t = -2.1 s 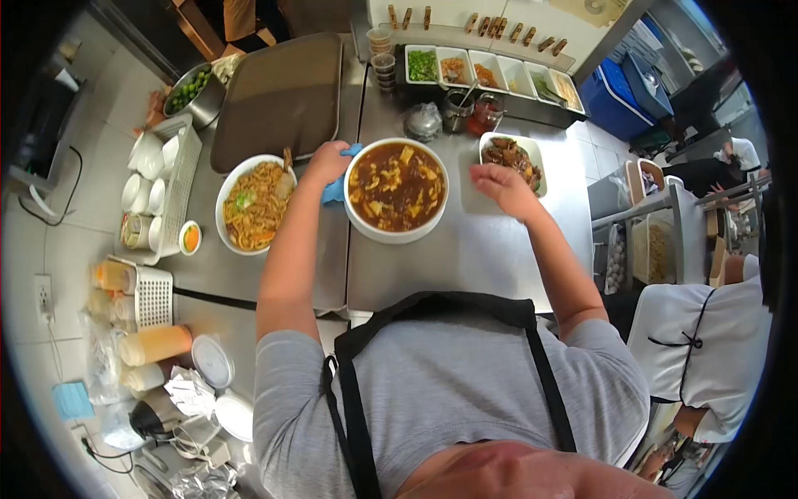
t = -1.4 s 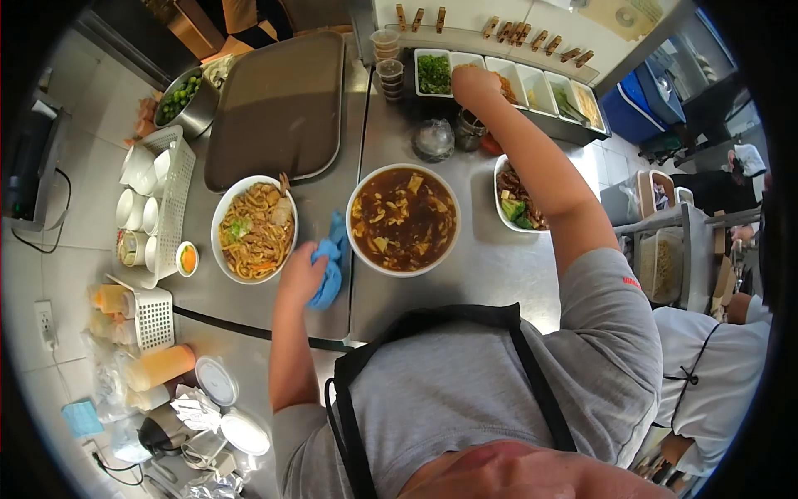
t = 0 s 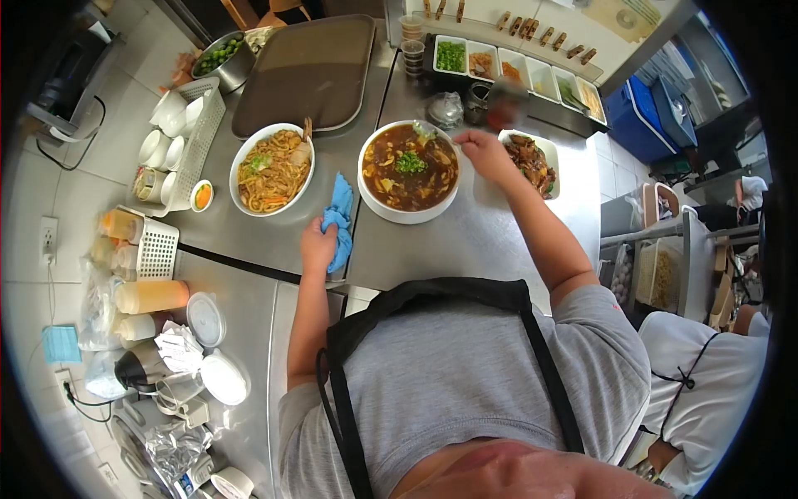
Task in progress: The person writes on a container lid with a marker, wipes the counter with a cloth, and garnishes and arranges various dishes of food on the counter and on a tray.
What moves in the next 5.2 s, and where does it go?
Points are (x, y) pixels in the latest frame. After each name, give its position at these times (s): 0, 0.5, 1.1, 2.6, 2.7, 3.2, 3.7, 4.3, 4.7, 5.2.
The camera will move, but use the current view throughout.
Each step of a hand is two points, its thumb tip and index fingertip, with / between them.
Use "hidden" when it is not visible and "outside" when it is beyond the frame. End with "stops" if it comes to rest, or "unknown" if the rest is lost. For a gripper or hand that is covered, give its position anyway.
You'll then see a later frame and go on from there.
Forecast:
white bowl of brown soup with saucer: (409, 168) (409, 168) (410, 168) (306, 67) stops
pinch of chopped green onion: (409, 162) (409, 162) (409, 163) (306, 63) stops
left hand: (333, 224)/(329, 222) (345, 180)/(333, 175) (360, 167)/(367, 170) (268, 70)/(268, 83) (260, 76)/(255, 85) (246, 130)/(263, 145) unknown
right hand: (463, 146)/(456, 143) (471, 57)/(472, 59) (455, 140)/(447, 143) (340, 39)/(338, 49) (350, 51)/(352, 48) (424, 127)/(440, 103) (400, 177)/(407, 155) (400, 169)/(405, 153) (400, 167)/(404, 151) (349, 110)/(349, 89)

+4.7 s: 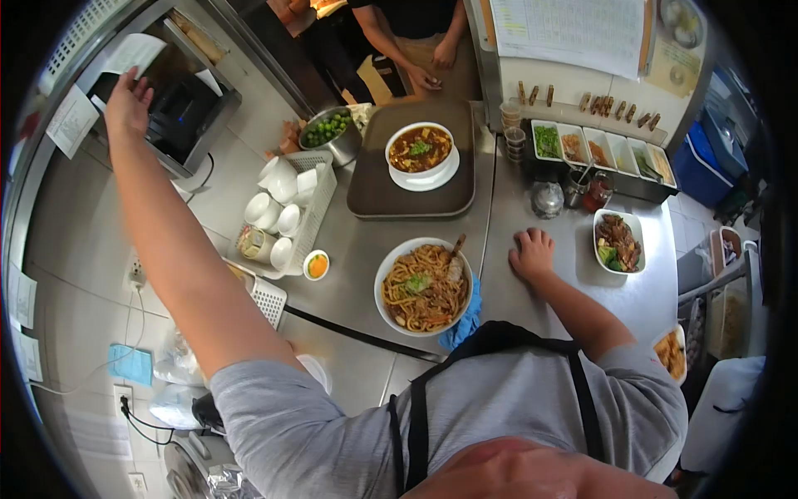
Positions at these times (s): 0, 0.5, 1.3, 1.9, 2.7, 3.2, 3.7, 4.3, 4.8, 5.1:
blue cloth: (464, 319) (464, 319) (464, 319) (464, 319) (459, 325) (503, 281) (502, 281) (490, 290) (521, 272) (519, 271)
white bowl of noodles: (423, 287) (423, 287) (423, 287) (423, 287) (423, 287) (423, 258) (416, 175) stops
brown serving tray: (414, 160) (416, 164) (424, 124) (424, 124) (424, 124) (424, 124) (424, 124) hidden hidden hidden
white paper order ticket: (132, 56) (292, 251) (223, 391) (252, 399) (261, 402) hidden hidden hidden hidden hidden
white paper order ticket: (71, 121) (71, 121) (71, 121) (71, 121) (71, 121) (71, 121) (71, 121) (71, 121) (75, 123) (122, 100)
left hand: (125, 73)/(134, 68) (292, 267)/(289, 259) (220, 398)/(216, 399) (237, 403)/(235, 404) (270, 375)/(260, 375) (398, 282)/(419, 284) (410, 194)/(428, 201) (488, 276)/(482, 274) (93, 125)/(86, 132) (114, 117)/(126, 103)
right hand: (516, 252)/(518, 236) (471, 199)/(468, 178) (499, 273)/(496, 265) (503, 277)/(501, 270) (472, 303)/(475, 294) (534, 269)/(535, 266) (534, 270)/(533, 265) (493, 256)/(487, 259) (524, 268)/(526, 255) (524, 273)/(524, 257)

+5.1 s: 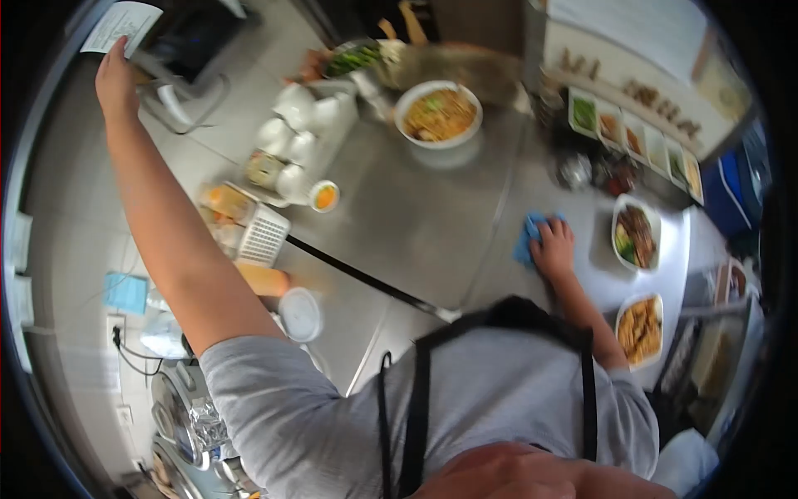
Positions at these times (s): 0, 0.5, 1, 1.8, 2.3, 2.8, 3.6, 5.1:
blue cloth: (532, 237) (553, 238) (553, 238) (553, 238) (553, 238) (553, 238) (553, 238) (518, 299)
white paper order ticket: (122, 29) (456, 220) (448, 212) (458, 225) (126, 48) (105, 50) hidden hidden
left hand: (114, 47)/(128, 32) (458, 244)/(459, 239) (454, 241)/(449, 224) (456, 243)/(452, 227) (112, 70)/(112, 55) (71, 73)/(70, 67) (223, 127)/(229, 121) (408, 295)/(396, 276)
right hand: (538, 240)/(541, 224) (478, 237)/(471, 229) (459, 236)/(454, 230) (515, 214)/(515, 204) (516, 214)/(517, 206) (516, 215)/(515, 206) (517, 215)/(516, 204) (516, 324)/(509, 312)

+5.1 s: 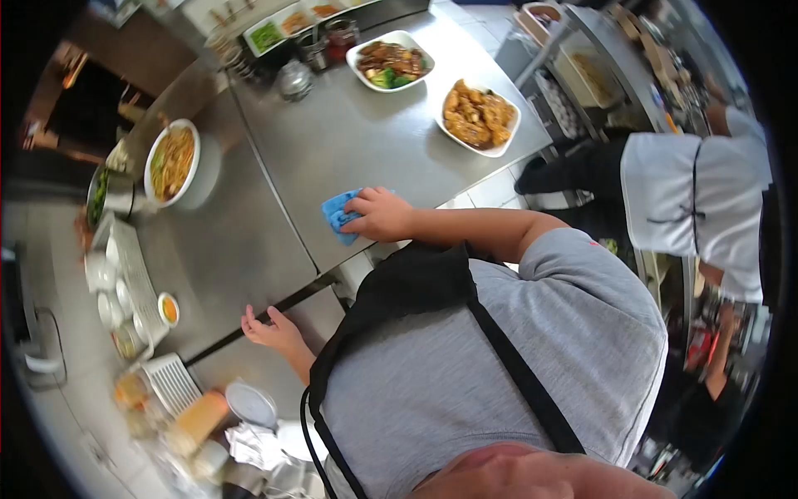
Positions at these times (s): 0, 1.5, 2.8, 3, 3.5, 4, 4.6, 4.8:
blue cloth: (343, 213) (470, 56) (445, 63) stops
square white dish of fried chicken: (479, 117) (444, 135) (339, 147) stops
metal tongs: hidden hidden outside outside (374, 7) (309, 142) (311, 142) (342, 124)
left hand: (269, 309)/(247, 307) (399, 144)/(400, 142) (287, 317)/(278, 328) (313, 326)/(299, 347) (320, 311)/(302, 330) stops
right hand: (363, 232)/(345, 231) (462, 69)/(453, 58) outside outside (387, 10)/(378, 10) (321, 108)/(315, 110) (326, 98)/(323, 100) (364, 83)/(359, 86)

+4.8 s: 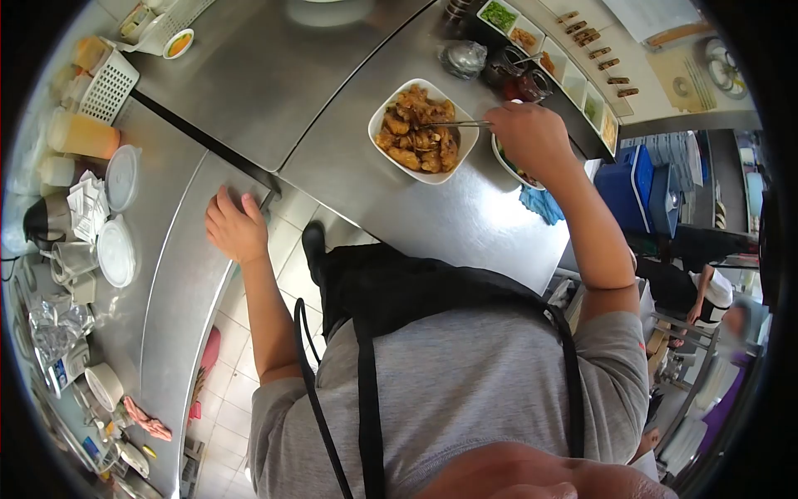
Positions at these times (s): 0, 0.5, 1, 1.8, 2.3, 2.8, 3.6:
metal tongs: (454, 124) (460, 138) (454, 145) (431, 142) (449, 149) (441, 173) (470, 157)
right hand: (508, 129)/(502, 125) (496, 149)/(496, 143) (485, 167)/(483, 170) (462, 161)/(459, 152) (476, 171)/(474, 165) (466, 189)/(468, 176) (496, 180)/(497, 171)

